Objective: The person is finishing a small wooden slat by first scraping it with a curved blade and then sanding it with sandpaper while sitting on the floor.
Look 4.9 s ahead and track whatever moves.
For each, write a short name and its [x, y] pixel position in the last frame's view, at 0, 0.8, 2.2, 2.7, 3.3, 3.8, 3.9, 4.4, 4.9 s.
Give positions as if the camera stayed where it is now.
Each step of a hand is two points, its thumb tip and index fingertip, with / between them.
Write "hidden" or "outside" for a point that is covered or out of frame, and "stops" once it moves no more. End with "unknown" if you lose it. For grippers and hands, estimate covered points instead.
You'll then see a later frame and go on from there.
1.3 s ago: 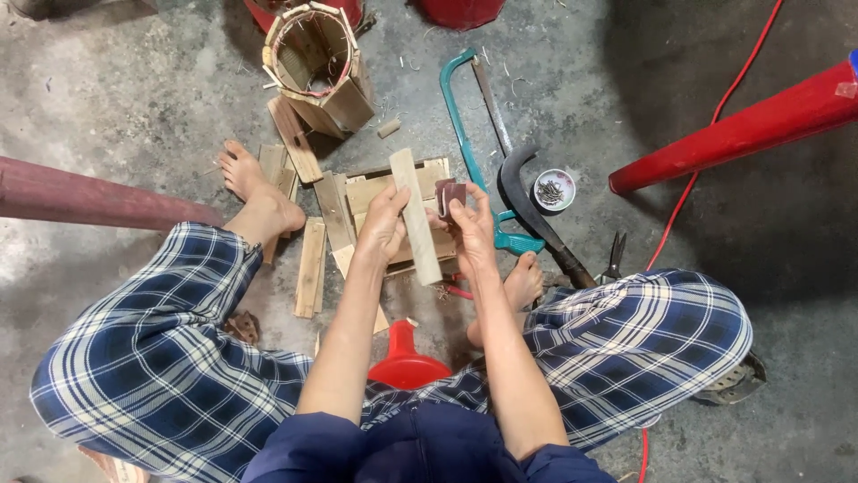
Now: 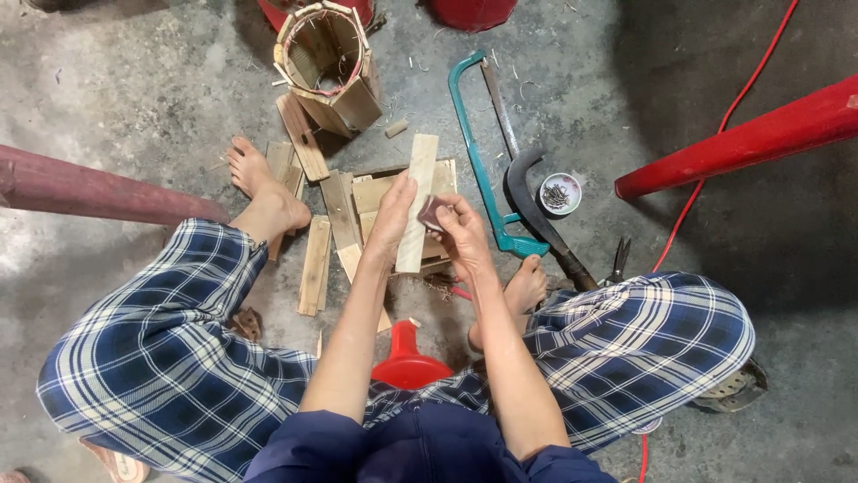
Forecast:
pale wooden slat: [417, 203] [413, 203] [424, 233] [405, 232] [416, 243] stops
folded reddish-brown sandpaper: [434, 213] [426, 224] [452, 200] [424, 214] [458, 192] [459, 193] [440, 206] [452, 196] [453, 198]
left hand: [416, 179]/[424, 163] [417, 181]/[425, 160] [431, 207]/[434, 179] [412, 204]/[416, 181] [421, 222]/[429, 195] stops
right hand: [437, 206]/[437, 198] [417, 221]/[425, 213] [442, 198]/[447, 195] [426, 208]/[434, 200] [447, 191]/[455, 191] [451, 189]/[457, 192] [444, 193]/[451, 195] [453, 191]/[457, 194] [450, 193]/[457, 187]

